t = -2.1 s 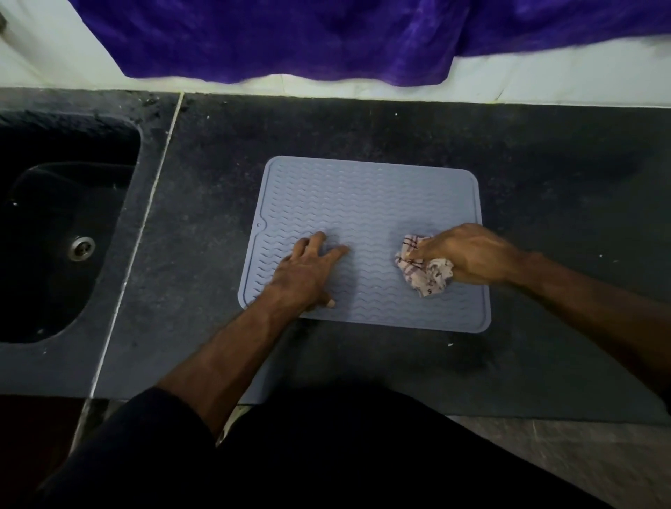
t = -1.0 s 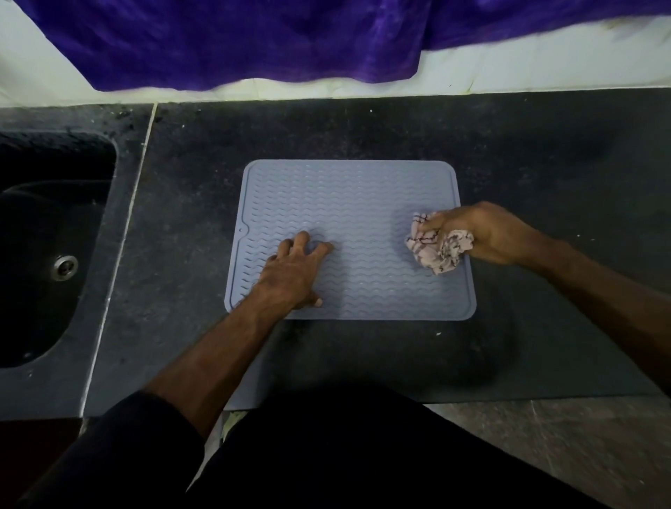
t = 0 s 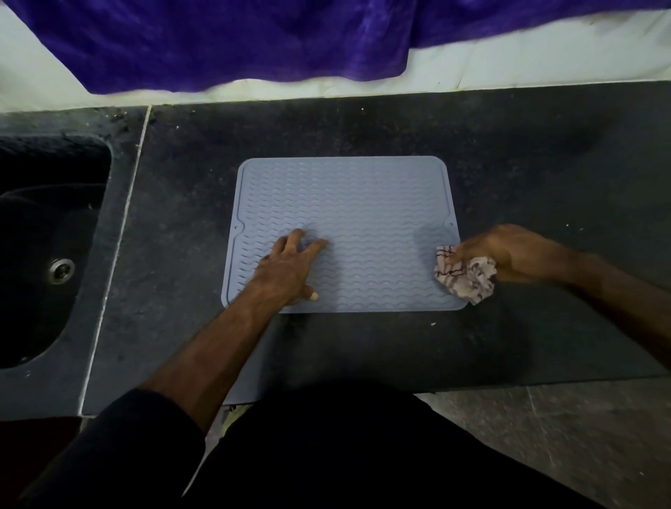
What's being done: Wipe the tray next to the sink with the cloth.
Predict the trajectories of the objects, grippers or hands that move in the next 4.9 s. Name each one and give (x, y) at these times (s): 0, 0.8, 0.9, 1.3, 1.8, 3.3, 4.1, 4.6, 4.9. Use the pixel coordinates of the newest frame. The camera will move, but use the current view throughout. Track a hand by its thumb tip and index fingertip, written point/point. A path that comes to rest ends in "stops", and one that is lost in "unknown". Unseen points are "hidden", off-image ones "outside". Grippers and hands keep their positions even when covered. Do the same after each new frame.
checkered cloth: (464, 274) (439, 279) (429, 273) (376, 279) (403, 289) (361, 287) (357, 285) (326, 291) (325, 276)
left hand: (314, 297)/(323, 236) (313, 296)/(322, 237) (312, 297)/(322, 237) (312, 297)/(322, 238) (312, 296)/(321, 238) (312, 296)/(321, 238) (297, 288)/(316, 241) (267, 280)/(284, 247) (255, 274)/(283, 248)
right hand: (474, 278)/(450, 261) (440, 279)/(440, 275) (431, 275)/(424, 266) (391, 289)/(368, 273) (417, 296)/(391, 285) (377, 295)/(354, 285) (364, 293)/(353, 282) (351, 292)/(318, 291) (334, 276)/(327, 268)

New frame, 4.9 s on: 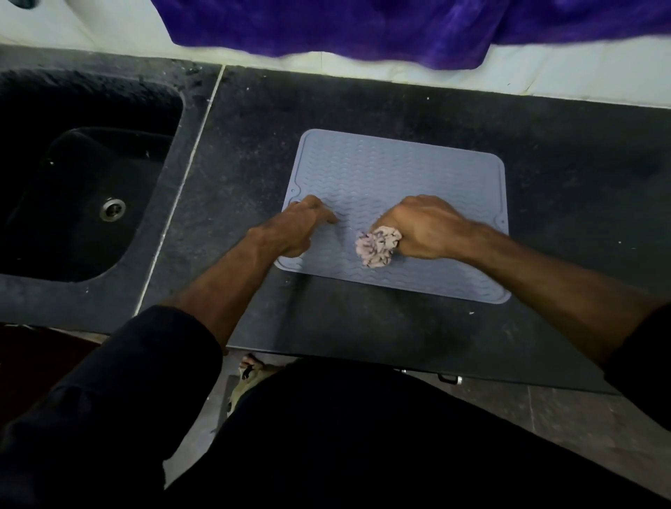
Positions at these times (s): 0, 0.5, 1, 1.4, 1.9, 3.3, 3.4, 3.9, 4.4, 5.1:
checkered cloth: (377, 247) (387, 257) (351, 260) (316, 258) (292, 260) (311, 255) (330, 249) (475, 195) (477, 152) (479, 155)
left hand: (305, 238)/(335, 217) (294, 220)/(318, 199) (277, 224)/(301, 205) (278, 220)/(301, 202) (272, 210)/(303, 201) (332, 197)/(317, 192) (325, 210)/(314, 193) (404, 205)/(401, 171) (433, 220)/(448, 157) (432, 223)/(448, 162)
right hand: (387, 248)/(380, 240) (395, 262)/(380, 255) (362, 266)/(351, 260) (329, 267)/(313, 262) (303, 258)/(289, 258) (327, 257)/(322, 254) (342, 253)/(340, 254) (479, 203)/(481, 202) (488, 162)/(485, 155) (487, 160)/(485, 155)

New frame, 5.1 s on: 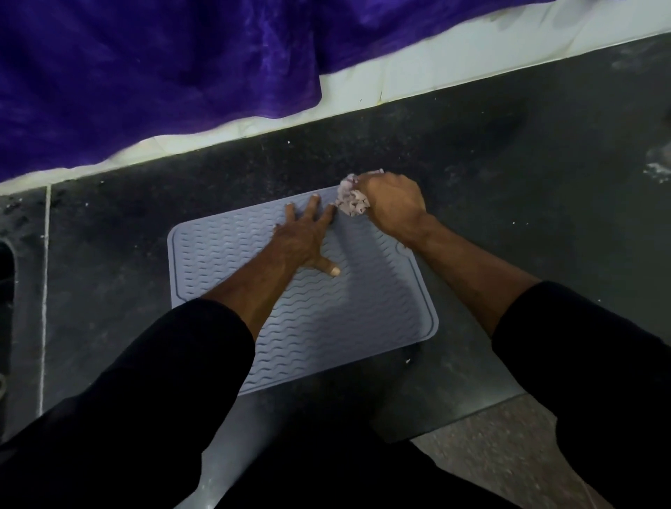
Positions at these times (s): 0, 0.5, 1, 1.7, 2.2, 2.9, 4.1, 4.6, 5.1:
checkered cloth: (354, 194) (358, 224) (358, 207) (373, 216) (373, 220) (380, 238) (377, 233) (401, 287) (404, 305)
right hand: (363, 198)/(361, 190) (362, 231)/(363, 218) (357, 226)/(349, 209) (372, 227)/(374, 213) (378, 232)/(378, 217) (386, 239)/(391, 231) (373, 244)/(375, 229) (405, 298)/(395, 272) (403, 323)/(393, 293)

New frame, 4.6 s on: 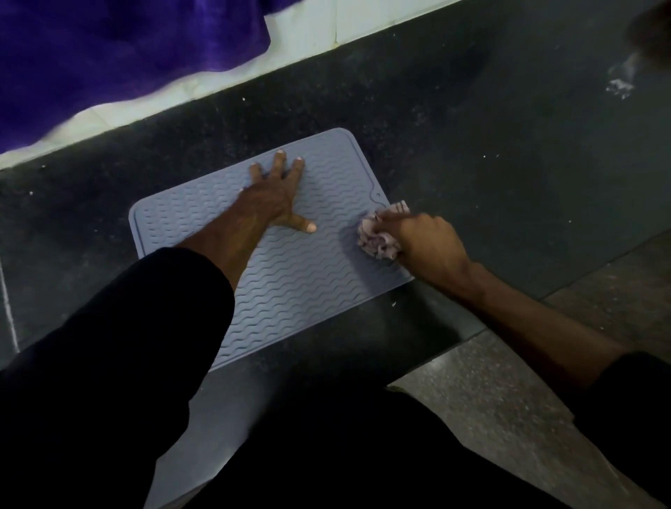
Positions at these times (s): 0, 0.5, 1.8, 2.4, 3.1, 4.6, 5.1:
checkered cloth: (380, 233) (384, 250) (399, 280) (190, 252) (137, 196) (135, 215) (139, 234)
left hand: (314, 230)/(297, 159) (314, 231)/(297, 158) (238, 278)/(212, 233) (68, 289)/(45, 261) (117, 211)/(118, 211) (127, 216)/(130, 215) (133, 214)/(133, 215)
right hand: (385, 243)/(371, 219) (385, 268)/(372, 241) (406, 298)/(391, 269) (188, 258)/(177, 232) (150, 216)/(121, 195) (142, 227)/(120, 215) (145, 251)/(129, 232)

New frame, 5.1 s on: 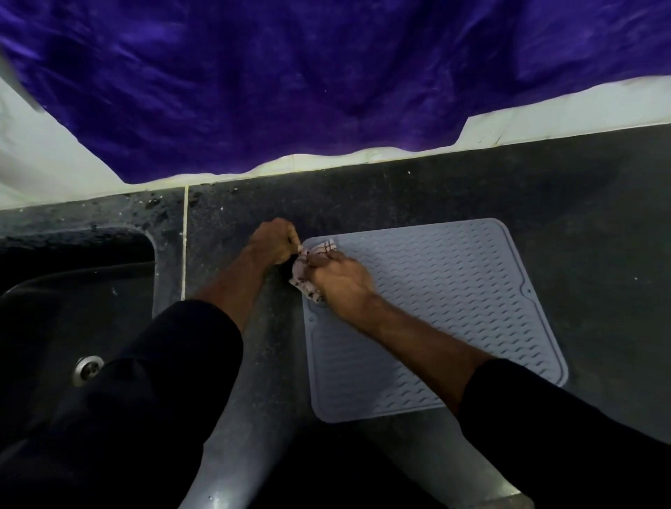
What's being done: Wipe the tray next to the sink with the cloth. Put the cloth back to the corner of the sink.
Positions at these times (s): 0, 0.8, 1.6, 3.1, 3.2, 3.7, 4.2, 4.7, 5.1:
checkered cloth: (311, 270) (322, 319) (316, 336) (393, 408) (405, 402) (392, 376) (242, 348) (10, 377) outside
left hand: (298, 248)/(297, 248) (300, 247)/(295, 242) (322, 289)/(312, 248) (345, 359)/(350, 291) (344, 359)/(349, 292) (350, 353)/(326, 302) (199, 390)/(141, 362) outside outside
right hand: (315, 286)/(302, 265) (330, 342)/(313, 312) (311, 346)/(315, 330) (419, 423)/(396, 422) (434, 420)/(412, 420) (413, 399)/(386, 377) (272, 353)/(229, 347) (34, 376)/outside outside

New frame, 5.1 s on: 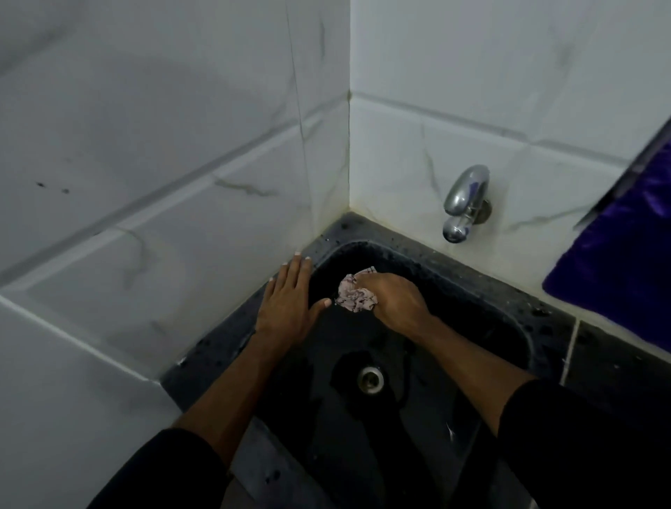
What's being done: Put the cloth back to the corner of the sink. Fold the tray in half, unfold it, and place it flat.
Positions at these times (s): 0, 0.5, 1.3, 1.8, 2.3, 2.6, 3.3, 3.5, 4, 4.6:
checkered cloth: (356, 291) (346, 233) (350, 218) (342, 221) (341, 226) (345, 226) (345, 226) (345, 226) (345, 226) hidden
left hand: (328, 295)/(305, 255) (330, 269)/(312, 235) (334, 275)/(317, 244) (337, 272)/(320, 242) (340, 274)/(324, 244) (343, 284)/(326, 251) (521, 390)/(493, 326) (621, 459)/(583, 379) outside outside
right hand: (380, 304)/(356, 282) (354, 243)/(349, 228) (361, 228)/(354, 209) (355, 235)/(350, 213) (334, 243)/(345, 220) (337, 240)/(350, 213) (509, 363)/(527, 320) (620, 438)/(634, 381) outside outside

